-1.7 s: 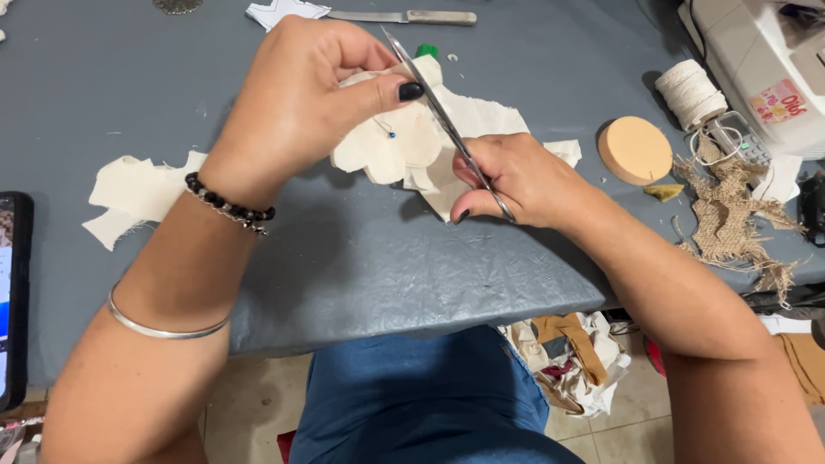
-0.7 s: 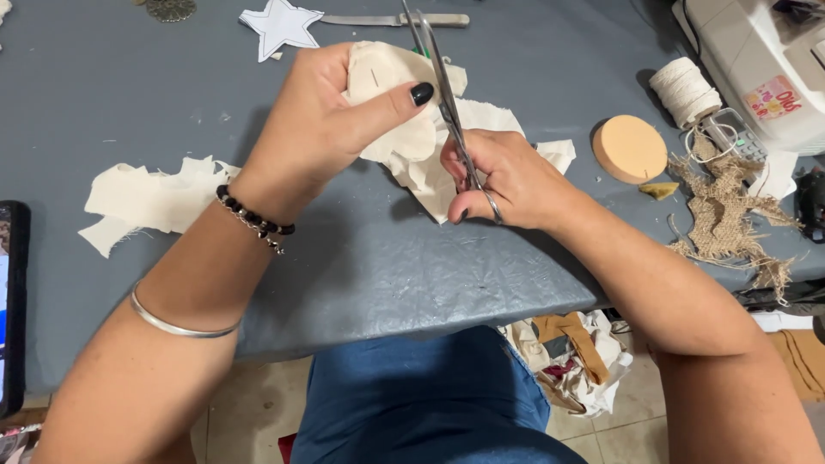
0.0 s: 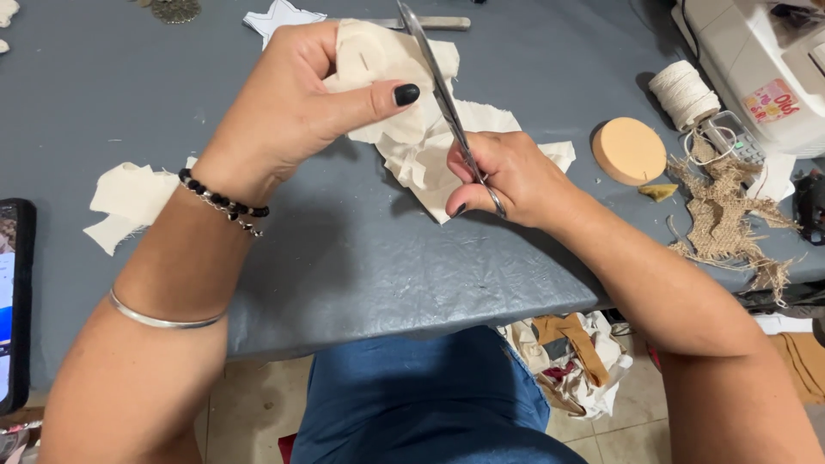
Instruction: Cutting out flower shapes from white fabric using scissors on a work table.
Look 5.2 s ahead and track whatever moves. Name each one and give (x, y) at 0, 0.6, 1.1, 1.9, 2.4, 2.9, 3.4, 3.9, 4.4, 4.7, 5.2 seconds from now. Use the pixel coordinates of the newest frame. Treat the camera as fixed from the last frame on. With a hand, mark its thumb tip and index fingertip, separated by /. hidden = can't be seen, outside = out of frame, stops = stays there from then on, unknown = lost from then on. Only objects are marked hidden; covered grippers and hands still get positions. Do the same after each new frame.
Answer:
metal scissors: (455, 125) (455, 126) (451, 132) (449, 131) (449, 136) (451, 138) (451, 134) (452, 132) (454, 128) (446, 91) (444, 84)
large white fabric flower: (392, 75) (374, 52) (372, 57) (371, 36) (399, 66) (405, 70) (398, 57) (404, 87) (415, 102) (420, 113) (425, 110)
blue-headed pin: (363, 61) hidden hidden (360, 45) (384, 82) (391, 89) hidden hidden hidden (422, 123) (436, 119)
left hand: (409, 88)/(407, 75) (416, 74)/(394, 82) (401, 87)/(396, 88) (389, 58)/(376, 49) (399, 92)/(388, 98) (402, 105)/(392, 114) (405, 81)/(398, 70) (403, 85)/(399, 72) (411, 93)/(404, 93) (426, 85)/(406, 96) (431, 80)/(414, 97)
right hand: (451, 206)/(472, 178) (449, 210)/(464, 178) (450, 215)/(467, 180) (448, 214)/(473, 181) (449, 219)/(467, 180) (454, 219)/(464, 182) (450, 217)/(470, 180) (454, 213)/(466, 184) (462, 212)/(462, 183) (466, 216)/(462, 186) (454, 212)/(467, 182)

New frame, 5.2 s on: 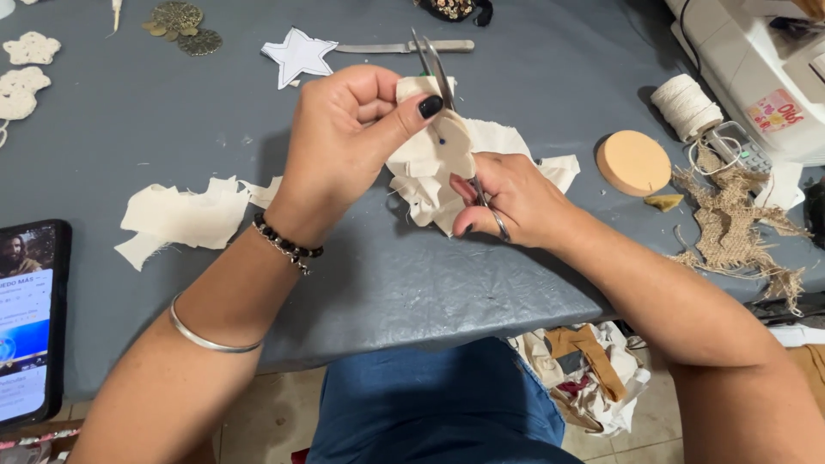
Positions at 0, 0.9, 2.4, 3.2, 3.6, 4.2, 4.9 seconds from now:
metal scissors: (447, 103) (456, 152) (453, 147) (446, 160) stops
large white fabric flower: (429, 129) (401, 132) (378, 122) (376, 155) (372, 142) (378, 155) (368, 147)
blue-headed pin: (440, 137) (398, 139) (376, 129) (369, 162) (362, 148) hidden hidden
left hand: (435, 101)/(419, 117) (410, 96)/(406, 105) (401, 86)/(399, 89) (395, 126)/(402, 127) (399, 117)/(401, 113) (405, 131)/(410, 125) (390, 128)/(404, 121)
right hand: (460, 224)/(472, 195) (455, 227)/(480, 193) (453, 222)/(473, 192) (453, 234)/(480, 197) (450, 230)/(475, 197) (448, 239)/(471, 200) (450, 232)/(474, 199)

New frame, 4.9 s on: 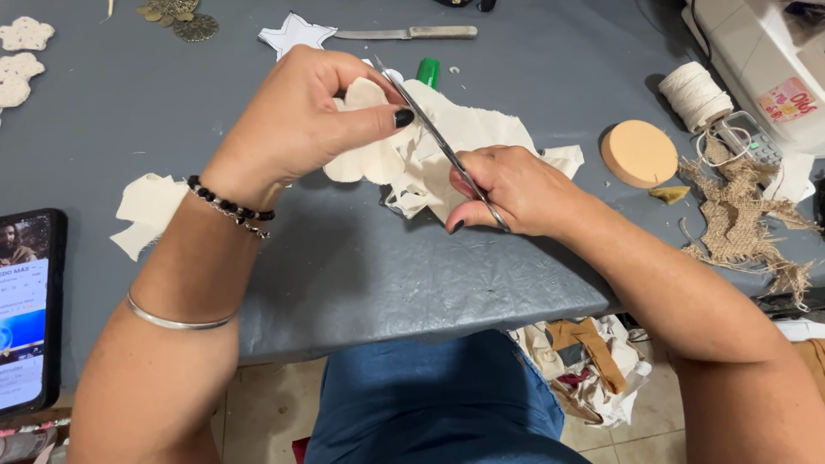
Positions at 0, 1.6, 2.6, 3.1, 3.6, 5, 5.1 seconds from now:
metal scissors: (445, 148) (481, 141) stops
large white fabric flower: (369, 137) (429, 108) (406, 94) (443, 107) (461, 129) (461, 140) (461, 141)
blue-headed pin: hidden (434, 109) (480, 155) (434, 229) stops
left hand: (390, 117)/(405, 110) (424, 122)/(424, 94) (377, 112)/(386, 70) (424, 117)/(440, 92) (446, 137)/(465, 117) stops

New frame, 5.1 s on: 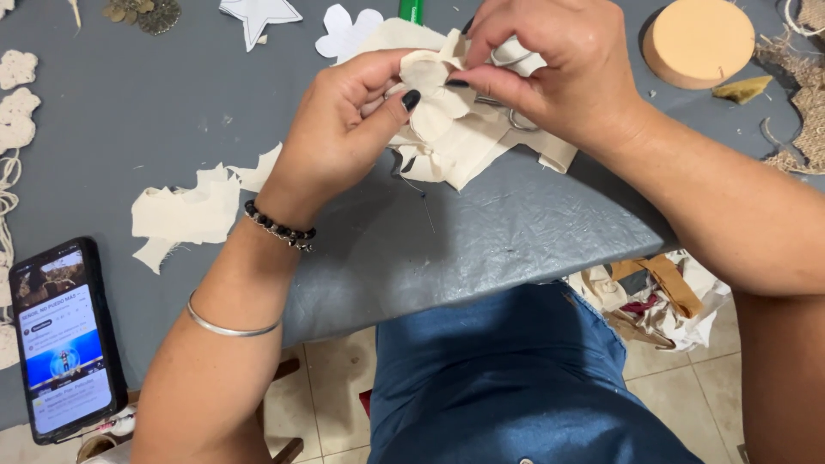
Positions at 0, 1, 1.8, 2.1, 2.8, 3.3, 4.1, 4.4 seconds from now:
large white fabric flower: (436, 90) (369, 40) hidden hidden (416, 54) (412, 71) (423, 73) (428, 80)
small white fabric flower: (454, 48) (463, 30) (239, 209) stops
left hand: (411, 95)/(438, 64) (365, 40)/(362, 23) (261, 86)/(248, 89) (300, 50)/(281, 58) (405, 64)/(405, 27) (416, 75)/(412, 64) (392, 95)/outside (416, 104)/outside
right hand: (446, 72)/(474, 62) outside/(551, 22) outside unknown

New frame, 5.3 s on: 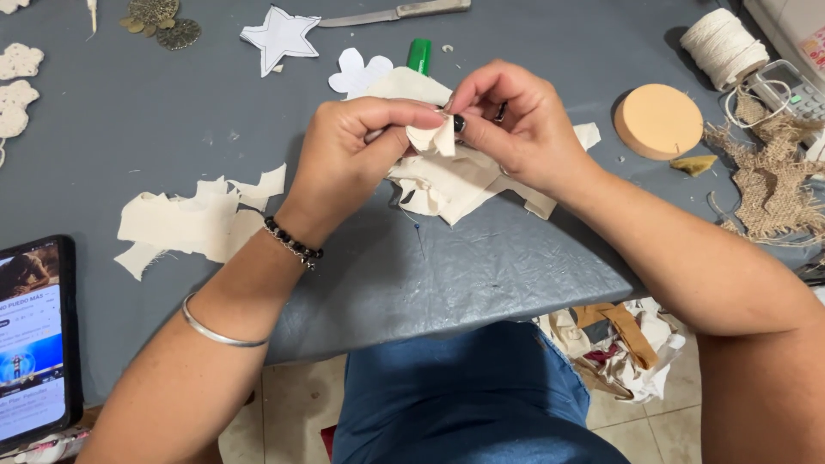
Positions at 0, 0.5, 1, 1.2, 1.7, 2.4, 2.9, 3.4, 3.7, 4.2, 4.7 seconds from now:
metal scissors: (469, 136) (469, 136) (469, 136) (469, 136) (469, 136) (477, 121) (504, 72) (450, 118) (440, 115) stops
large white fabric flower: (433, 134) (433, 134) (436, 131) (432, 124) (385, 92) (428, 175) (403, 115) (387, 98) (394, 98) (402, 101) (403, 109)
left hand: (398, 135)/(439, 123) (408, 124)/(424, 133) (410, 133)/(419, 98) (435, 137)/(434, 83) (401, 100)/(399, 82) (430, 185)/(441, 187) (414, 120)/(418, 115) (403, 99)/(407, 91) (412, 104)/(413, 94) (407, 111)/(414, 101) (402, 114)/(415, 105)
right hand: (456, 115)/(456, 110) (449, 125)/(456, 101) (451, 121)/(467, 105) (452, 125)/(464, 108) (518, 153)/(490, 102) (531, 110)/(508, 102) (533, 91)/(492, 65) (443, 192)/(468, 128) (437, 203)/(468, 128) (434, 200)/(470, 121) (433, 198)/(472, 129)

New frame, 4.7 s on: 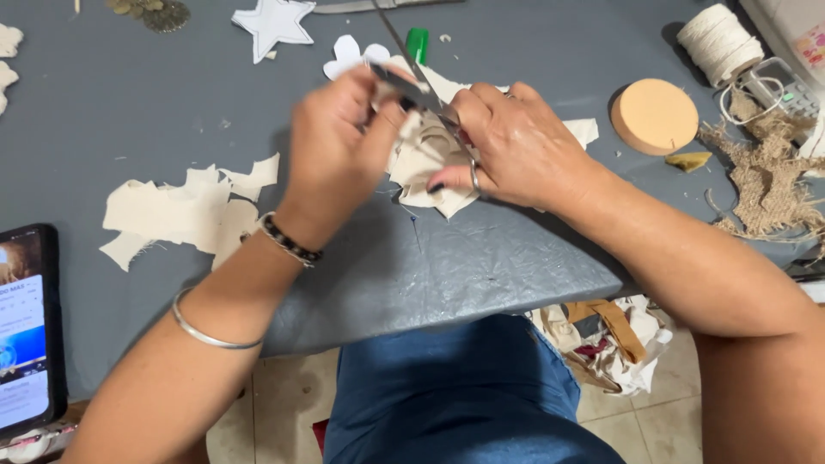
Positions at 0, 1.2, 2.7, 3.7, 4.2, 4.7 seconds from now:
metal scissors: (441, 110) (497, 46) (515, 148) stops
large white fabric flower: (402, 95) (383, 78) (454, 98) (431, 99) (383, 56) (194, 204)
left hand: (401, 100)/(415, 91) (394, 76)/(388, 41) (442, 122)/(466, 88) (427, 125)/(434, 91) (334, 37)/(336, 52) (173, 181)/(185, 190)
right hand: (430, 189)/(471, 120) (476, 121)/(500, 74) (469, 86)/(473, 90) (462, 97)/(462, 90) (472, 95)/(465, 66) (480, 111)/(475, 97)

